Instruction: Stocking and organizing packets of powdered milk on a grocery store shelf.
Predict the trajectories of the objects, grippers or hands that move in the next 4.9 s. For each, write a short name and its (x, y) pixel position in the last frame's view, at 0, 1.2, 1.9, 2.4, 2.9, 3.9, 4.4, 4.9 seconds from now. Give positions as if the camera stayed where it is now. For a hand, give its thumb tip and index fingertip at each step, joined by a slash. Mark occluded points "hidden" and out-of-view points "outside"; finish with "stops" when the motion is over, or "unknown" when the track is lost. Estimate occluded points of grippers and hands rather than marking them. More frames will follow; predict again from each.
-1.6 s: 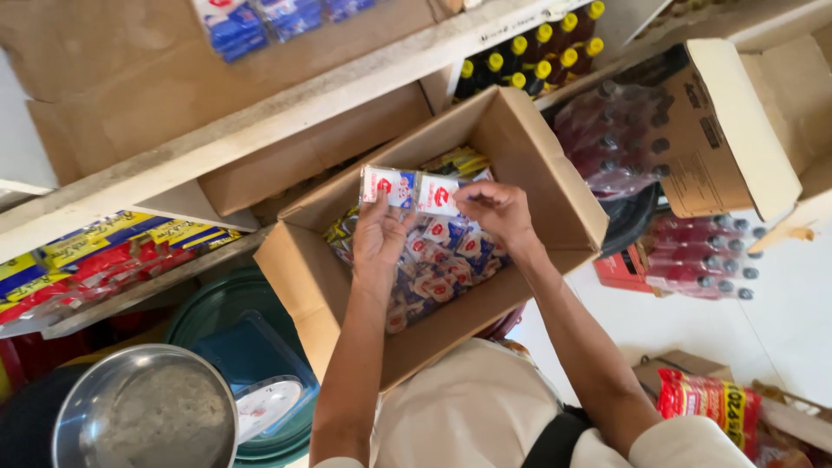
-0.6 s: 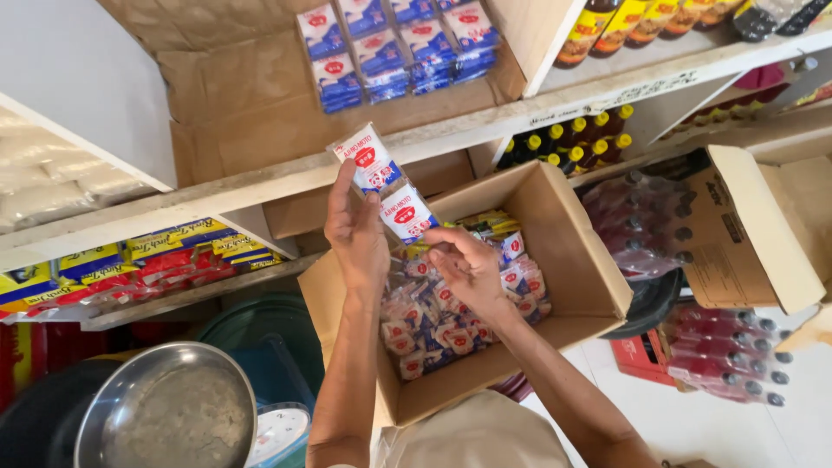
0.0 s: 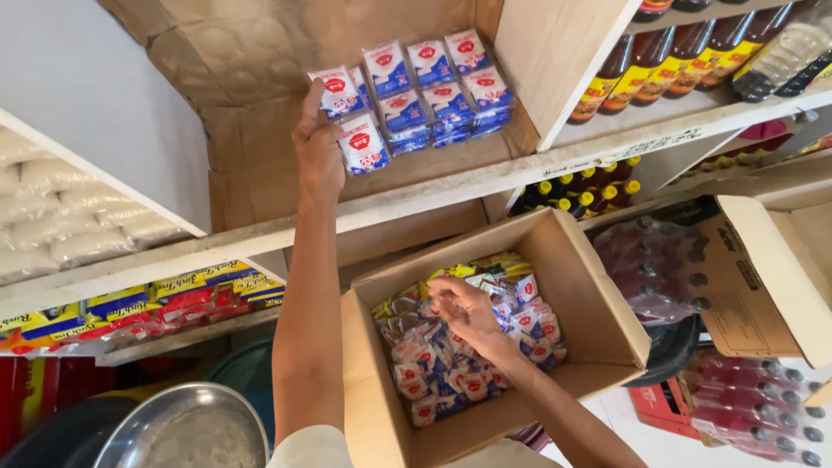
blue and white twin sachet strip: (351, 120) (353, 119) (364, 131) stops
left hand: (342, 134)/(324, 78) (337, 122)/(332, 83) (329, 136)/(311, 98) (483, 289)/(487, 272) (505, 315)/(505, 302) (530, 312)/(532, 300) (492, 311)/(489, 305) (503, 355)/(500, 342)
right hand: (436, 301)/(432, 285) (382, 185)/(382, 157) (403, 171)/(401, 139) (498, 287)/(499, 259) (528, 311)/(515, 288) (551, 297)/(534, 280) (534, 285)/(533, 276) (524, 300)/(520, 289)

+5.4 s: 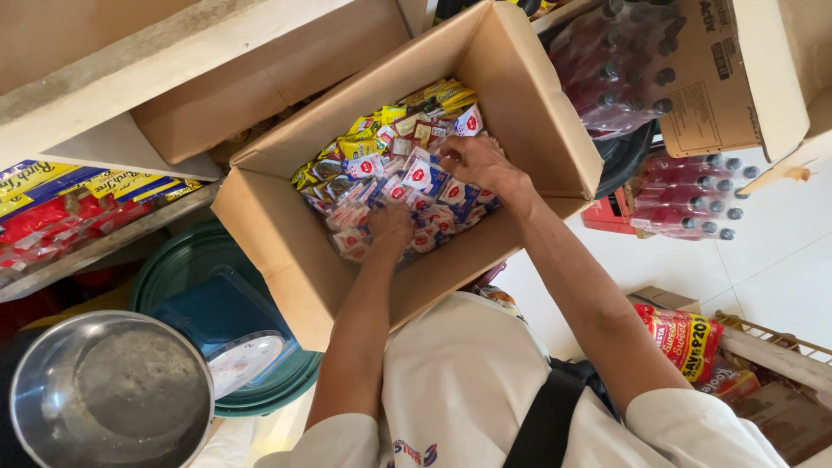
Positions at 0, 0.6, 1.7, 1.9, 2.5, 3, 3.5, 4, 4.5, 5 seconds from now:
blue and white twin sachet strip: hidden hidden (431, 163) (433, 164) (425, 162) (412, 162) (413, 162) (406, 155) (409, 156) (368, 138)
left hand: (404, 220)/(402, 214) (402, 219)/(398, 213) (421, 185)/(424, 161) (429, 172)/(432, 161) (427, 165)/(422, 145) (402, 152)/(399, 141) (383, 143)/(395, 138) (406, 161)/(389, 135) (400, 169)/(381, 148) (354, 155)/(339, 125)
right hand: (443, 163)/(444, 154) (444, 164)/(445, 153) (453, 133)/(450, 126) (454, 131)/(451, 122) (445, 156)/(440, 140) (436, 190)/(433, 180) (446, 177)/(443, 158) (452, 171)/(447, 156) (454, 181)/(449, 168) (424, 171)/(417, 155)

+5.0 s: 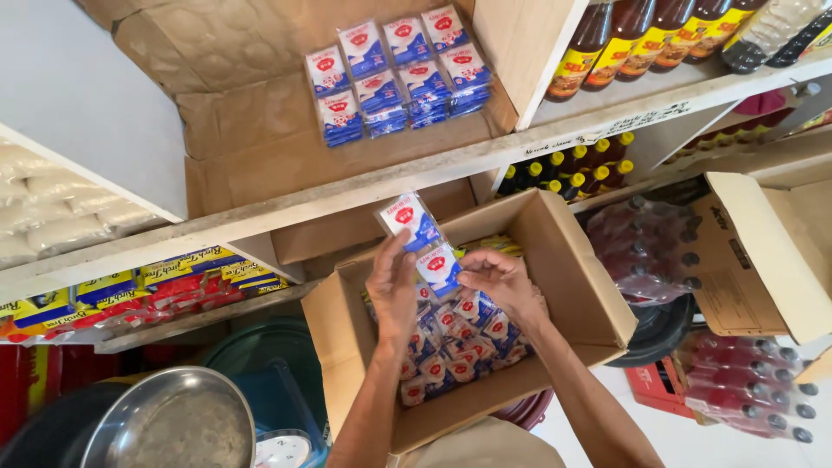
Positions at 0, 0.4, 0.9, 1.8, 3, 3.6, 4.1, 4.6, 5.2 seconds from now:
blue and white twin sachet strip: (425, 247) (404, 226) (336, 150) (323, 78) (328, 78) (328, 76) (328, 76) (328, 76) hidden
left hand: (412, 258)/(407, 234) (398, 247)/(383, 211) (335, 173)/(310, 133) (315, 84)/(310, 45) (346, 93)/(338, 52) (352, 96)/(327, 40) (523, 259)/(554, 236) (516, 338)/(523, 312) (435, 286)/(436, 260)
right hand: (463, 277)/(459, 265) (446, 269)/(442, 257) (429, 256)/(427, 245) (379, 138)/(377, 135) (379, 137)/(377, 133) (389, 147)/(385, 140) (302, 311)/(284, 290) (417, 312)/(394, 287) (482, 258)/(485, 240)

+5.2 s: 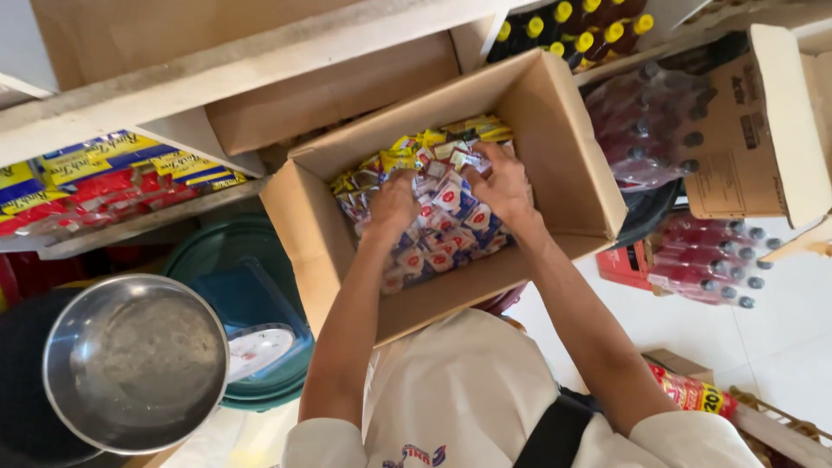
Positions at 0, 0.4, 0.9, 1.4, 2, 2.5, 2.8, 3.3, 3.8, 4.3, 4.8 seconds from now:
blue and white twin sachet strip: hidden hidden hidden hidden hidden hidden hidden hidden (417, 182) (437, 176) (439, 173)
left hand: (413, 201)/(414, 171) (405, 203)/(398, 189) (396, 211)/(396, 201) (403, 210)/(403, 199) (401, 208)/(405, 205) (411, 216)/(412, 202) (404, 217)/(404, 205) (402, 203)/(401, 193) (414, 182)/(410, 180) (433, 174)/(430, 166) (425, 163)/(421, 155)
right hand: (470, 171)/(474, 149) (464, 171)/(465, 150) (461, 171)/(461, 158) (463, 174)/(462, 160) (461, 175)/(462, 164) (461, 175)/(461, 165) (462, 177)/(461, 166) (464, 180)/(462, 166) (463, 182)/(461, 168) (455, 184)/(460, 177) (461, 196)/(447, 170)

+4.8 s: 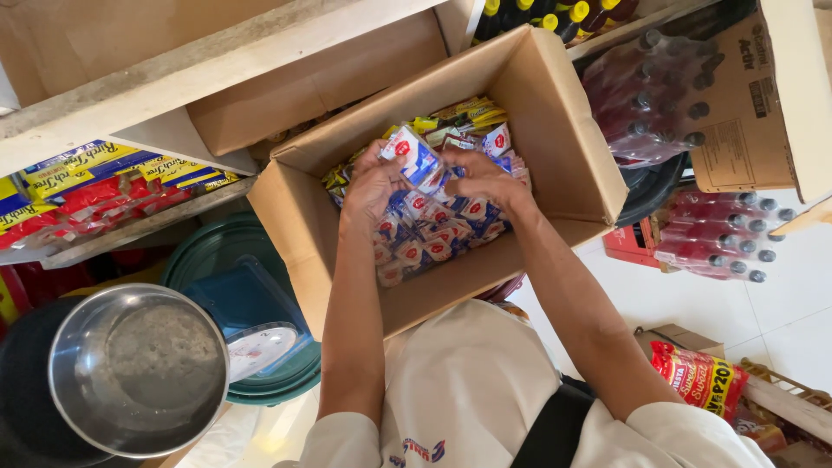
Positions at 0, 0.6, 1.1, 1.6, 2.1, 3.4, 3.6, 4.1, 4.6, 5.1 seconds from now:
blue and white twin sachet strip: (422, 166) (428, 171) (424, 168) (426, 170) (420, 172) (296, 59) outside outside outside outside
left hand: (407, 157)/(403, 148) (409, 165)/(407, 158) (405, 162)/(400, 151) (409, 160)/(402, 147) (406, 166)/(395, 140) (286, 88)/(237, 23) (241, 29)/outside outside outside outside
right hand: (446, 188)/(430, 163) (441, 177)/(436, 146) (436, 183)/(433, 173) (437, 177)/(435, 175) (434, 186)/(430, 177) (373, 119)/(365, 101) (333, 70)/(306, 38) outside outside outside

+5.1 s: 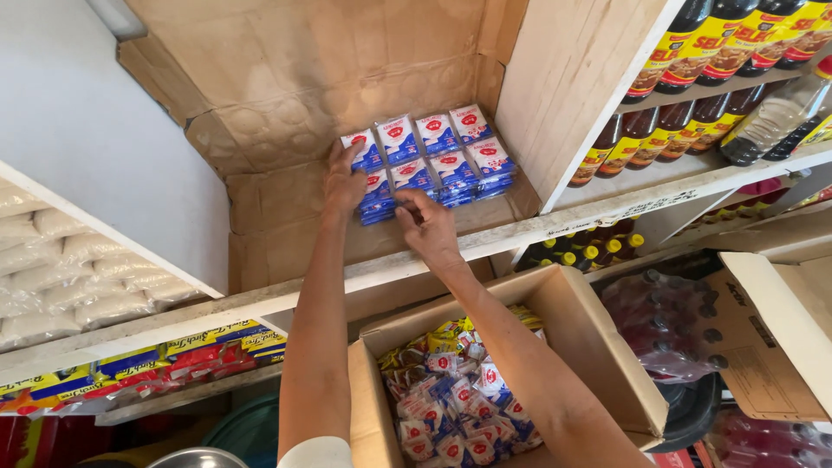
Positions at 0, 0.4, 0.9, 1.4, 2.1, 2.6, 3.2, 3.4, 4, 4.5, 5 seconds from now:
left hand: (360, 171)/(360, 143) (386, 173)/(370, 141) (359, 169)/(346, 146) (565, 329)/(570, 301) (669, 396)/(692, 358) (446, 327)/(441, 320) (444, 367)/(442, 364) (442, 375)/(438, 366) (447, 381)/(435, 366) (473, 375)/(472, 356) (475, 334)/(467, 320)
right hand: (398, 211)/(397, 194) (399, 211)/(399, 195) (405, 214)/(401, 205) (438, 336)/(434, 328) (449, 369)/(445, 366) (514, 354)/(510, 351) (521, 350)/(511, 339) (520, 348)/(512, 338) (517, 346)/(510, 337) (512, 357)/(499, 342) (501, 360)/(488, 346)

